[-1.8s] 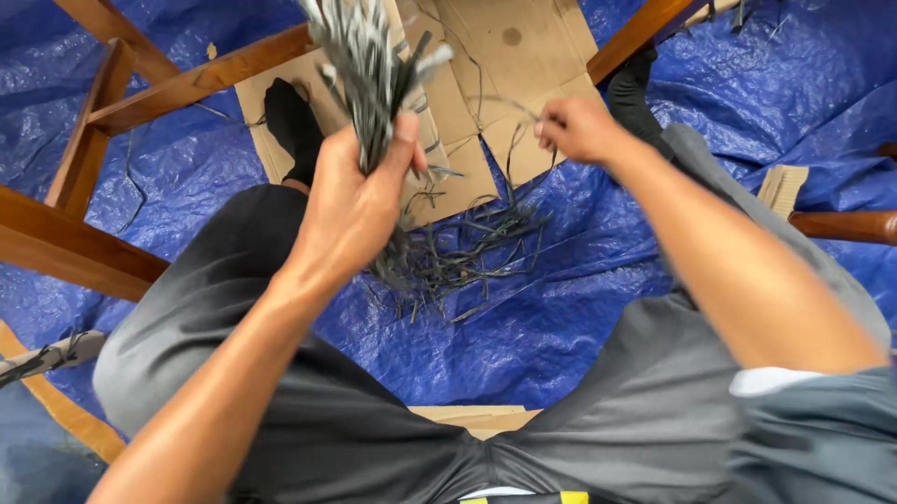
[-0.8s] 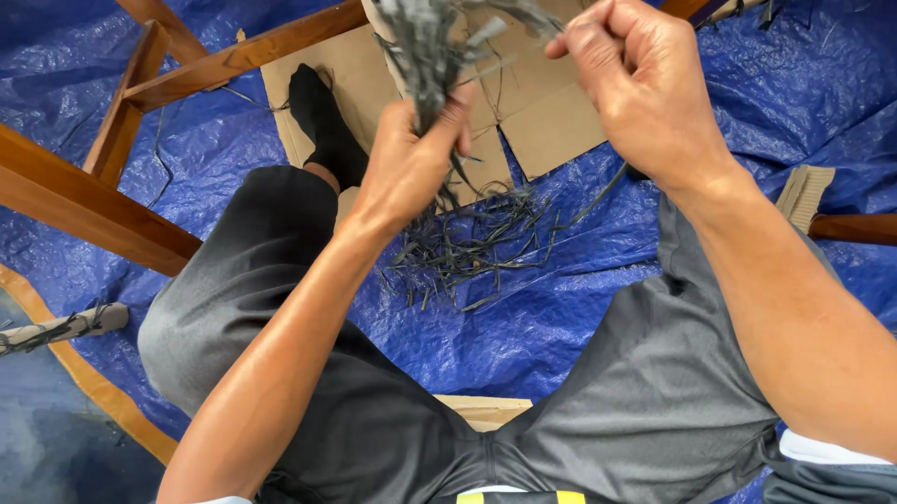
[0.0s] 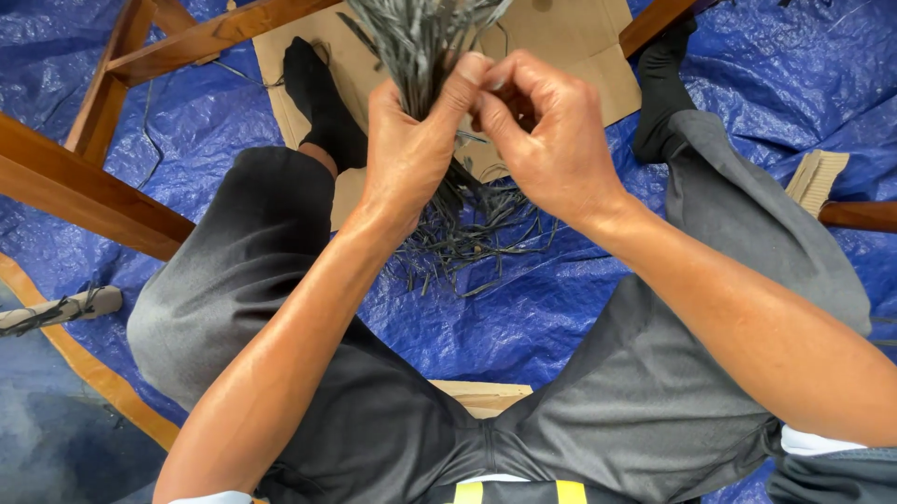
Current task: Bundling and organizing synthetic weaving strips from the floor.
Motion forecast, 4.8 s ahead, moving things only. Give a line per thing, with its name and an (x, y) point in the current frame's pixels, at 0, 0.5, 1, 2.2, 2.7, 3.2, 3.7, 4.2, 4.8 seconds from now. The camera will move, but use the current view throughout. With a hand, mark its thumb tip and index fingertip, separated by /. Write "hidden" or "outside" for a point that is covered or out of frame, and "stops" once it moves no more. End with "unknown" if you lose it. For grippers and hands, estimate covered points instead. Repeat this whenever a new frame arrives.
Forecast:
bundle of dark gray weaving strips: (418, 91) (315, 91) (306, 113) (409, 126) (332, 105) (413, 115) (419, 104) (405, 115) (405, 157)
dark gray weaving strip: hidden hidden (454, 231) (480, 84) (424, 102) (475, 75) hidden hidden hidden
left hand: (476, 67)/(484, 80) outside/(275, 25) (241, 5)/(249, 38) (443, 80)/(469, 103) (340, 37)/(380, 44) (438, 89)/(463, 101) (448, 84)/(471, 107) (413, 74)/(438, 113) (361, 75)/(380, 96)
right hand: (473, 93)/(485, 102) (488, 188)/(504, 185) (441, 240)/(457, 218) (494, 78)/(498, 108) (486, 120)/(491, 153) (494, 87)/(493, 104) (462, 116)/(459, 78) (431, 152)/(419, 121) (412, 173)/(425, 199)

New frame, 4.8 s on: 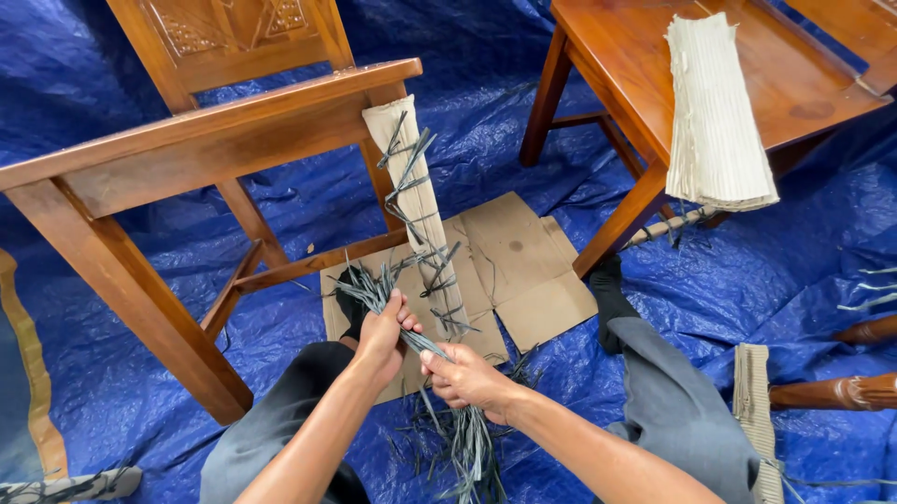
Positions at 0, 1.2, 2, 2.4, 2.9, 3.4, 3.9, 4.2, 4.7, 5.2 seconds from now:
bundle of dark gray weaving strips: (418, 343) (455, 320) (362, 284) (379, 291) (407, 290) (432, 292) (373, 303) (359, 301) (401, 298) (347, 301)
dark gray weaving strip: hidden hidden hidden (529, 362) (515, 318) (478, 274) hidden hidden hidden hidden
dark gray weaving strip: hidden hidden hidden hidden hidden hidden (453, 426) (431, 369) (423, 298) hidden
left hand: (394, 290)/(405, 303) (456, 332)/(463, 348) (376, 256)/(374, 293) (397, 268)/(392, 305) (434, 276)/(434, 302) (457, 298)/(451, 319) (363, 261)/(373, 284) (373, 264)/(375, 284) (427, 281)/(430, 300) (325, 261)/(335, 280)
right hand: (423, 353)/(430, 373) (458, 333)/(452, 341) (459, 410)/(461, 385) (533, 342)/(545, 347) (510, 309)/(517, 311) (487, 256)/(486, 267) (443, 435)/(456, 428) (438, 355)/(435, 361) (425, 309)/(423, 304) (426, 394)/(425, 382)

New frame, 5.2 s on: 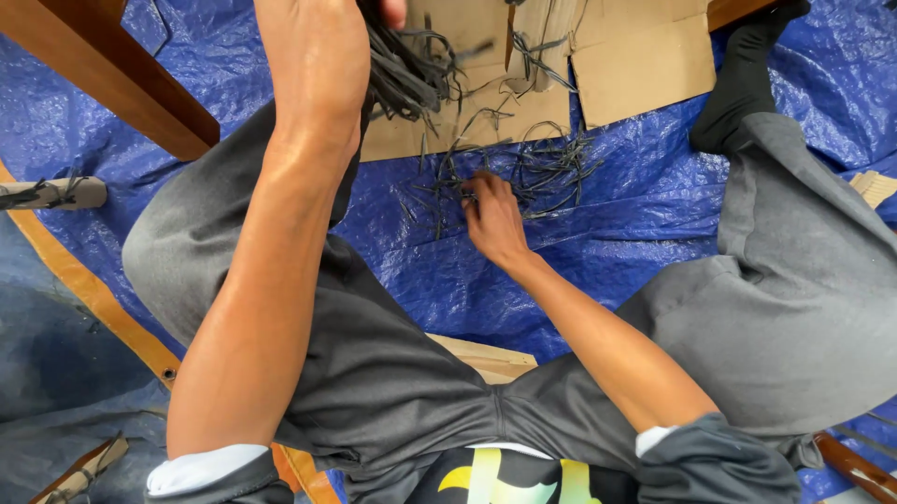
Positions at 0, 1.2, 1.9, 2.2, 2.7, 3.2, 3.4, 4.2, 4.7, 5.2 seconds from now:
bundle of dark gray weaving strips: (392, 56) (449, 82) (355, 43) (337, 28) (375, 34) (370, 66) (320, 80) (330, 80) (431, 47) (490, 67)
dark gray weaving strip: (469, 185) (486, 103) hidden hidden hidden hidden hidden hidden hidden hidden
dark gray weaving strip: hidden hidden (472, 163) (457, 137) (441, 51) hidden hidden hidden hidden hidden
dark gray weaving strip: hidden hidden hidden hidden hidden hidden hidden (484, 196) (519, 48) (560, 51)
left hand: outside/(372, 4) (500, 41)/(490, 92) outside/(370, 25) outside/(371, 40) outside/(407, 42) outside/(402, 34) outside/(292, 8) outside/(298, 35) (492, 49)/(473, 45) (513, 108)/(508, 108)
right hand: (467, 200)/(467, 185) (489, 122)/(486, 112) (478, 165)/(476, 148) (460, 144)/(458, 120) (461, 75)/(449, 31) (377, 164)/(389, 139) (413, 207)/(415, 193) (487, 195)/(494, 198) (511, 107)/(511, 120) (568, 51)/(545, 45)

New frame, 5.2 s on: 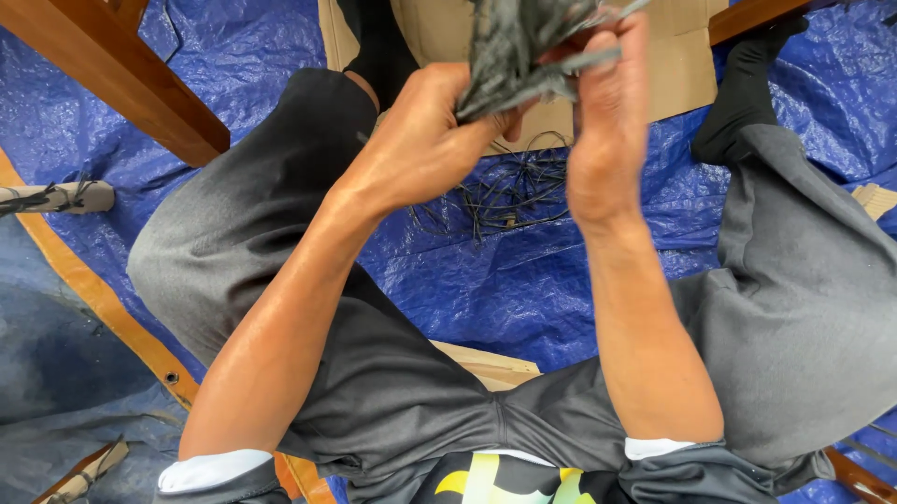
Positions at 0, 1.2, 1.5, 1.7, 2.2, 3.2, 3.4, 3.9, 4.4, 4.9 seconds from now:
bundle of dark gray weaving strips: (498, 77) (363, 64) (370, 57) (379, 55) (407, 61) (350, 55) (326, 56) (357, 53) (439, 80) (453, 102)
dark gray weaving strip: hidden (488, 137) (490, 121) (501, 113) (549, 64) hidden hidden hidden hidden hidden
left hand: (520, 119)/(515, 118) outside/(402, 59) outside/(407, 61) outside/(416, 61) (458, 21)/(460, 71) outside/(358, 31) outside/(345, 39) outside/(403, 62) (488, 71)/(499, 85) (497, 58)/(499, 117)
right hand: (577, 64)/(553, 57) (518, 157)/(508, 145) (514, 146)/(495, 131) (506, 130)/(507, 128) (559, 75)/(546, 88) (513, 171)/(508, 156) (541, 145)/(539, 130) (525, 142)/(544, 116) (469, 196)/(507, 133) (517, 166)/(638, 87)

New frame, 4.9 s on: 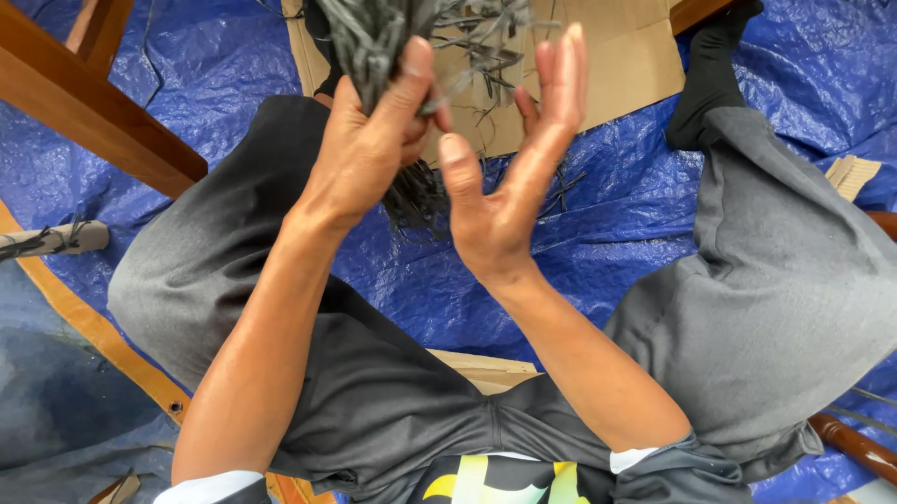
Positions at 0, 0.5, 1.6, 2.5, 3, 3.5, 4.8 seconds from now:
bundle of dark gray weaving strips: (383, 98) (333, 106) (335, 88) (352, 92) (319, 89) (308, 85) (386, 97)
dark gray weaving strip: hidden hidden (457, 179) (406, 158) hidden hidden hidden
dark gray weaving strip: hidden hidden hidden hidden (464, 210) (462, 200) (453, 115)
left hand: (413, 49)/(435, 108) outside/(317, 70) (381, 10)/(364, 66) (356, 9)/(368, 70) outside/(313, 45) outside/(319, 50) (413, 55)/(432, 77)
right hand: (444, 151)/(547, 59) (430, 209)/(436, 195) (457, 182)/(458, 184) (420, 197)/(421, 200) (459, 237)/(457, 221) (453, 220)/(454, 215) (452, 155)/(450, 164)

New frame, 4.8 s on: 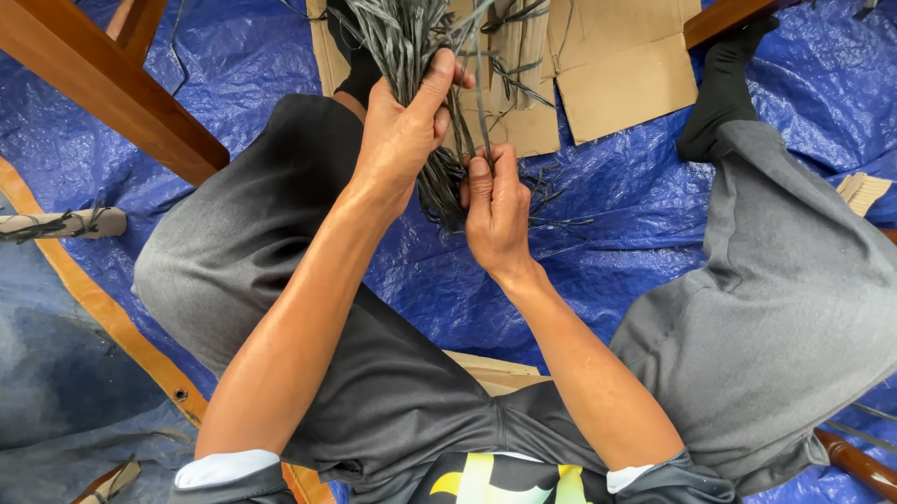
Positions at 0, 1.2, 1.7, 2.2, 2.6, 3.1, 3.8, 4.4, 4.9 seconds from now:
bundle of dark gray weaving strips: (418, 98) (398, 109) (355, 80) (378, 82) (455, 107) (372, 98) (377, 101) (417, 97) (421, 101)
dark gray weaving strip: hidden hidden (488, 203) (498, 151) (499, 104) hidden hidden hidden hidden
dark gray weaving strip: hidden hidden hidden hidden hidden (527, 220) (527, 220) (534, 130) (458, 146)
left hand: (448, 58)/(463, 81) (423, 43)/(433, 90) (349, 8)/(372, 58) (405, 37)/(413, 75) (498, 90)/(493, 115) (371, 14)/(394, 77) (379, 24)/(401, 80) (460, 65)/(461, 112) (454, 59)/(449, 105)
right hand: (477, 158)/(473, 166) (421, 213)/(415, 182) (482, 233)/(479, 213) (495, 157)/(496, 160) (486, 134)/(498, 127) (448, 222)/(455, 211) (485, 230)/(499, 210) (514, 162)/(517, 149) (456, 186)/(453, 181)

